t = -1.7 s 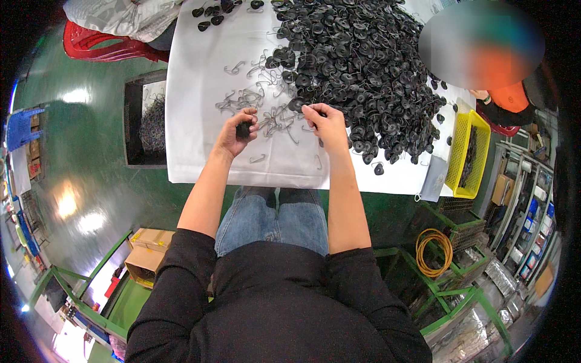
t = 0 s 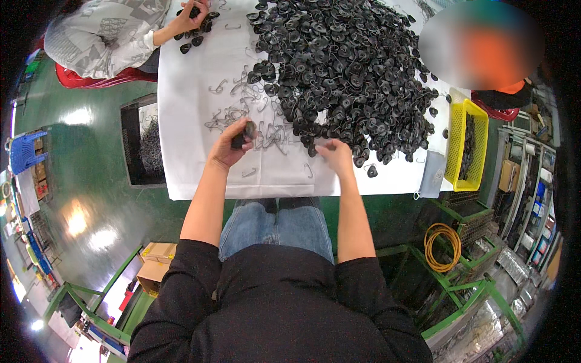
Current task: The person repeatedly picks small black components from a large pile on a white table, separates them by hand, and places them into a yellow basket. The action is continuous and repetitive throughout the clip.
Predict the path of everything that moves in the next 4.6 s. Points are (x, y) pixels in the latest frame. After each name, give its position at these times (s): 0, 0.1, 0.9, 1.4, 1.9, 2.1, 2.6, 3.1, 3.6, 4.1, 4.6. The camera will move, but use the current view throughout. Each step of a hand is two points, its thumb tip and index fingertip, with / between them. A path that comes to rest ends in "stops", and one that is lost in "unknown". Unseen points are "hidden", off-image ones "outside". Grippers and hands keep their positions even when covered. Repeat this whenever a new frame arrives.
handful of black plastic discs: (241, 137) (239, 138) (288, 140) (325, 144) (455, 165) (465, 152) hidden hidden hidden hidden hidden
handful of black plastic discs: hidden hidden (336, 150) (363, 164) (454, 176) (460, 168) hidden hidden hidden hidden hidden
bunch of metal wire hooks: (229, 116) (229, 116) (229, 116) (229, 116) (229, 116) (229, 116) (229, 116) (227, 104) (172, 149) (150, 144) hidden
left hand: (249, 121)/(255, 121) (238, 121)/(245, 122) (293, 143)/(285, 135) (336, 131)/(337, 133) (461, 156)/(459, 156) (468, 154)/(462, 144) (306, 128)/(306, 112) (261, 106)/(266, 88) (170, 138)/(161, 125) (245, 156)/(248, 138) (198, 127)/(199, 114)
right hand: (322, 144)/(325, 143) (319, 150)/(328, 147) (329, 149)/(342, 151) (368, 159)/(367, 153) (463, 170)/(459, 169) (471, 164)/(464, 162) (361, 162)/(369, 145) (332, 177)/(338, 160) (322, 172)/(320, 161) (316, 173)/(312, 163) (321, 138)/(327, 127)

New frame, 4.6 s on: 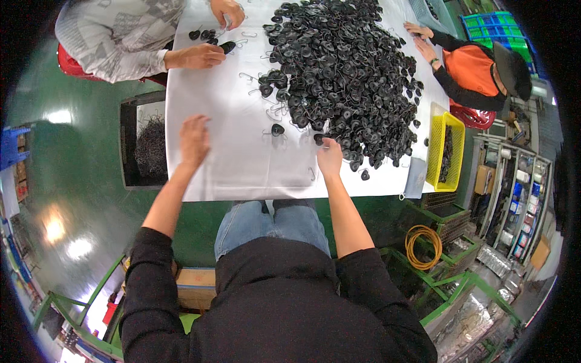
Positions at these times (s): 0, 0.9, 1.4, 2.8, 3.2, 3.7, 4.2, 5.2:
cluster of black discs with wire hooks: hidden (276, 129) (264, 132) (274, 138) (274, 138) (277, 135) (272, 136) (262, 136)
black plastic disc: hidden hidden hidden hidden (270, 111) (227, 129) stops
left hand: (205, 131)/(207, 119) (247, 113)/(249, 118) (241, 125)/(242, 116) (262, 112)/(274, 105) (261, 113)/(261, 112) (279, 132)/(275, 122) (264, 127)/(262, 123) (290, 146)/(290, 138)
right hand: (320, 148)/(325, 138) (300, 141)/(296, 136) (283, 122)/(282, 118) (310, 135)/(314, 127) (313, 131)/(315, 126) (317, 142)/(319, 137) (324, 150)/(332, 140) (302, 153)/(306, 150)

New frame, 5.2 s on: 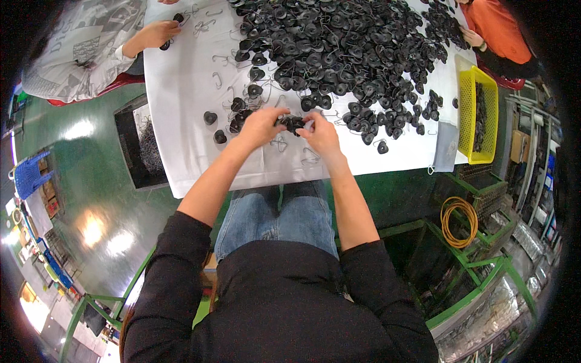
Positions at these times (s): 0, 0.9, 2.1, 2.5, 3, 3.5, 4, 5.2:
cluster of black discs with wire hooks: (247, 116) (247, 116) (247, 116) (247, 116) (247, 116) (250, 119) (245, 119) (258, 111)
black plastic disc: (210, 117) (210, 117) (210, 117) (210, 117) (214, 114) (188, 139) hidden hidden
handful of black plastic discs: hidden hidden (275, 131) (259, 110) (227, 126) (198, 144) (209, 142) (243, 111)
handful of black plastic discs: hidden hidden hidden (325, 132) (297, 119) (275, 109) (290, 109) (266, 102)
left hand: (285, 123)/(284, 114) (257, 89)/(249, 86) (286, 113)/(290, 114) (271, 106)/(272, 103) (222, 115)/(209, 105) (192, 131)/(204, 125) (215, 132)/(214, 134) (249, 112)/(241, 104)
right hand: (303, 128)/(309, 124) (330, 122)/(333, 127) (303, 125)/(306, 126) (318, 122)/(315, 122) (293, 131)/(309, 127) (263, 114)/(271, 109) (272, 101)/(275, 99) (266, 103)/(276, 102)

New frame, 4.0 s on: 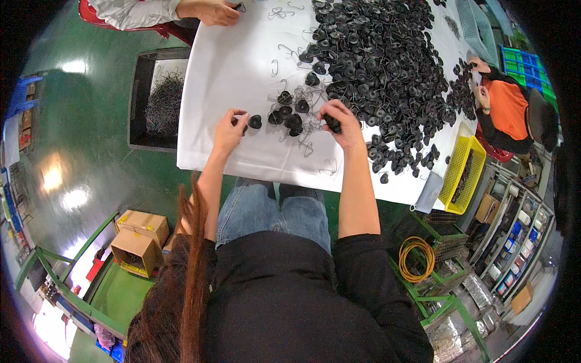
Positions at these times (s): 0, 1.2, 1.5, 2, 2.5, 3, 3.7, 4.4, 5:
handful of black plastic discs: (237, 123) (280, 106) (255, 108) (232, 114) (269, 112) hidden hidden hidden hidden
handful of black plastic discs: (332, 123) (304, 106) (317, 121) (320, 119) (324, 118) (396, 150) (460, 185) hidden hidden
black plastic disc: (284, 97) (284, 97) (284, 97) (284, 97) (284, 97) (284, 97) (284, 97) (274, 96) (271, 82)
left hand: (248, 114)/(243, 116) (286, 109)/(281, 99) (264, 104)/(267, 102) (224, 96)/(235, 98) (261, 92)/(273, 93) (406, 156)/(409, 151) (308, 167)/(319, 164) (227, 104)/(224, 101) (268, 82)/(269, 84)
right hand: (321, 109)/(321, 108) (304, 107)/(312, 109) (308, 111)/(310, 112) (274, 121)/(280, 115) (323, 108)/(317, 99) (398, 136)/(392, 127) (469, 182)/(463, 178) (282, 96)/(288, 92) (311, 80)/(318, 81)

